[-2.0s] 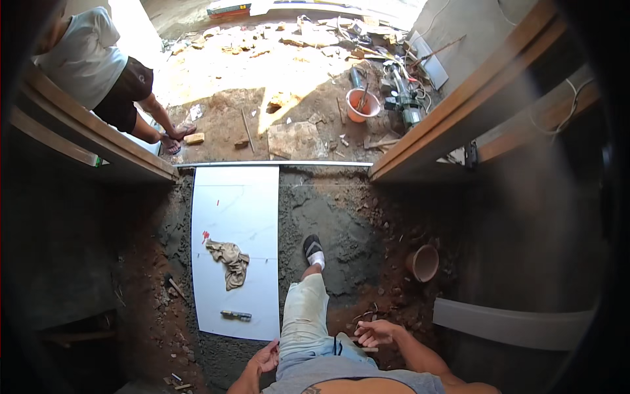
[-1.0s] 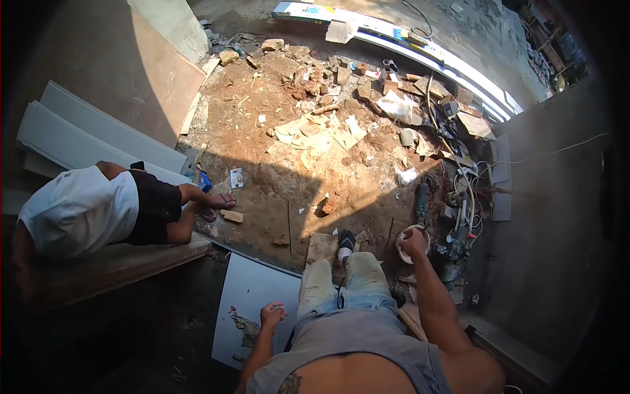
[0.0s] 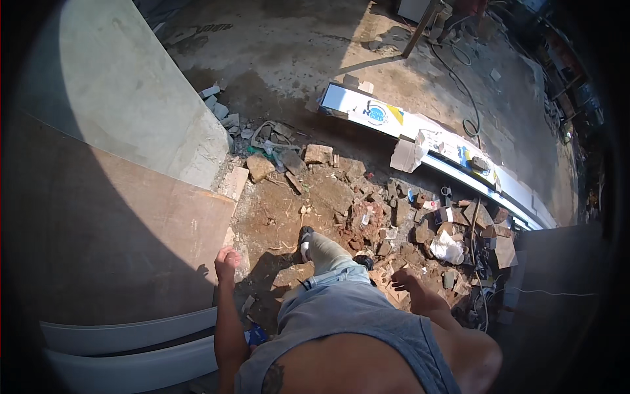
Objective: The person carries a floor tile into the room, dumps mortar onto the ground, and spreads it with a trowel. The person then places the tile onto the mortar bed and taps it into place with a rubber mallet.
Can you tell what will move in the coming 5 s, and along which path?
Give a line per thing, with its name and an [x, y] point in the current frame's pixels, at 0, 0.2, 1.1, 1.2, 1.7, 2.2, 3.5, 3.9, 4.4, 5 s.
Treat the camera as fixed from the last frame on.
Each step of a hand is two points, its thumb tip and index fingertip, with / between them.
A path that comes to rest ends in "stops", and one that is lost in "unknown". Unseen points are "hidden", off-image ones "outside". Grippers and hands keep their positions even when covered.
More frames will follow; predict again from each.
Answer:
left hand: [234, 254]/[233, 250] [265, 267]/[267, 271] [224, 93]/[224, 92] [225, 85]/[224, 86] [243, 28]/[243, 30] outside [405, 5]/[403, 5] outside outside outside
right hand: [389, 271]/[389, 273] [348, 180]/[349, 179] [313, 84]/[314, 85] [307, 43]/[310, 44] [312, 9]/[315, 11] [325, 6]/[326, 8] [424, 12]/[423, 14] [436, 7]/[439, 9] [440, 11]/[443, 14] [440, 12]/[441, 13]

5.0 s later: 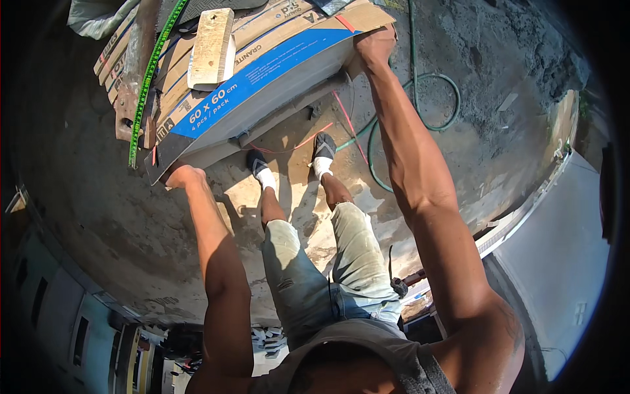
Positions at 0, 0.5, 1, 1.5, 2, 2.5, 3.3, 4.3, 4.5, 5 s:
large square floor tile: [276, 116] [286, 112] [288, 118] [289, 125] [316, 152] [310, 178] [242, 251] [265, 342] [279, 358] [307, 390]
cardboard tile box with blue label: [261, 84] [268, 92] [276, 100] [282, 105] [282, 105] [282, 105] [282, 105] [282, 105] hidden hidden
left hand: [172, 175]/[176, 169] [175, 159]/[169, 165] [180, 165]/[179, 168] [194, 179]/[193, 175] [229, 178]/[237, 178] [237, 196]/[232, 201] [215, 199]/[200, 185] [298, 331]/[295, 322] [318, 343]/[314, 330] unknown
right hand: [354, 15]/[360, 9] [374, 20]/[377, 14] [378, 29]/[382, 20] [393, 58]/[394, 58] [376, 90]/[388, 94] [377, 121]/[393, 129] [272, 295]/[269, 298] [230, 354]/[224, 353] [243, 372]/[236, 372] [298, 391]/[297, 392]

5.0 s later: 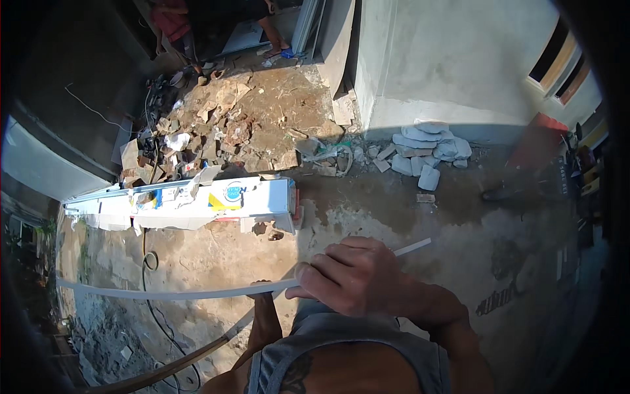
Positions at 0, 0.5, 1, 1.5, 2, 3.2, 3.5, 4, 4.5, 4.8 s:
large square floor tile: [251, 290] [258, 137] [242, 48] [217, 25] [200, 16] [191, 7] [192, 3] [183, 14] [198, 9] [208, 16]
right hand: [300, 287]/[318, 272] [246, 115]/[245, 107] [234, 31]/[234, 28] [210, 12]/[212, 12] [193, 5]/[195, 6] [184, 1]/[186, 1] outside outside outside [219, 1]/[223, 1]

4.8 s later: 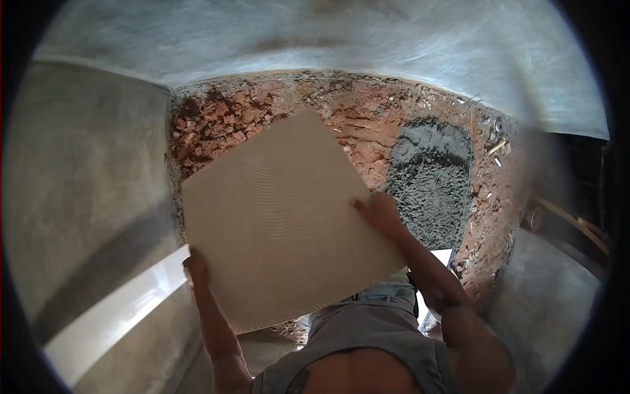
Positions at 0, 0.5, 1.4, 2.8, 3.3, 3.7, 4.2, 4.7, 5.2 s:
large square floor tile: [285, 222] [309, 165] [307, 133] [300, 70] [299, 65] [301, 56] stops
pale orange mortar bucket: [321, 293] [321, 293] [321, 293] [321, 293] [321, 293] [321, 293] [321, 293] [323, 284] [341, 296]
left hand: [190, 244]/[191, 257] [237, 145]/[232, 161] [241, 106]/[234, 113] [219, 57]/[226, 62] [217, 52]/[222, 55] [216, 74]/[214, 70] [259, 113]/[260, 110] [360, 114]/[356, 109] [395, 140]/[393, 137]
right hand: [352, 200]/[372, 203] [385, 148]/[395, 156] [362, 111]/[372, 123] [373, 63]/[366, 68] [372, 65]/[364, 73] [319, 206]/[318, 207] [290, 239]/[286, 240] [322, 284]/[312, 295] [324, 311]/[324, 308]

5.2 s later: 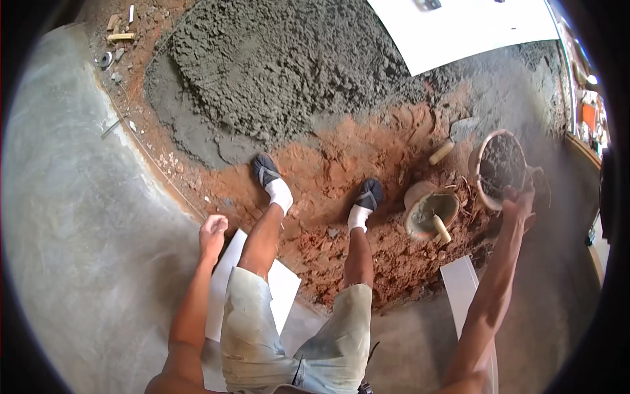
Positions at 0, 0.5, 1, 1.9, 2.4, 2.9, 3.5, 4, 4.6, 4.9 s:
pale orange mortar bucket: [500, 169] [225, 175] [208, 103] [453, 131] [560, 131] stops
beige mortar bucket: [537, 192] [537, 192] [537, 192] [537, 192] [523, 180] [511, 183] [510, 192] [306, 183] [203, 88] [173, 130]
left hand: [226, 217]/[226, 216] [234, 148]/[271, 136] [185, 123]/[197, 117] [230, 242]/[230, 251] [232, 274]/[236, 275] [206, 268]/[208, 273] [190, 255]/[191, 255] [241, 158]/[278, 146] [111, 120]/[139, 89] [116, 161]/[145, 135]
right hand: [525, 176]/[520, 181] [350, 193]/[347, 216] [273, 83]/[278, 88] [466, 152]/[468, 157] [540, 172]/[550, 174] [536, 193]/[531, 194] [526, 208]/[519, 210] [422, 202]/[412, 221] [265, 66]/[272, 71] [230, 123]/[234, 123]

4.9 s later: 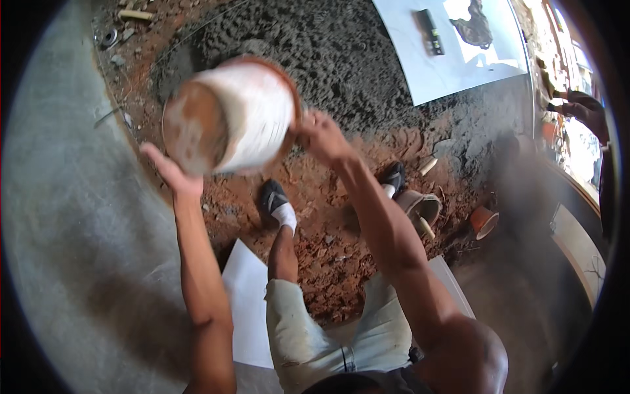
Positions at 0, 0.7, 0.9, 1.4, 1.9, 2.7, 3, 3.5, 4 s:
beige mortar bucket: [234, 116] [499, 161] [514, 161] [514, 161] [514, 161] [514, 161] [514, 161] [514, 161] hidden
steel trowel with wooden handle: [436, 158] [436, 158] [436, 158] [436, 158] [446, 155] [295, 53] [365, 41] [284, 33] [233, 70]
small clear plastic scrap: [330, 115] [330, 115] [330, 115] [336, 149] hidden hidden hidden hidden hidden
left hand: [147, 141]/[177, 118] [340, 250]/[339, 250] [334, 178]/[334, 185] [323, 161]/[325, 165] [382, 343]/[380, 341] [337, 169]/[332, 159] [329, 155]/[330, 142] [328, 167]/[327, 161] [333, 175]/[334, 169]
right hand: [305, 122]/[306, 122] [503, 173]/[505, 177] [484, 174]/[487, 174] [432, 167]/[430, 170] [429, 159]/[426, 163] [313, 74]/[322, 73] [368, 54]/[368, 62] [308, 35]/[305, 49] [269, 68]/[268, 60]

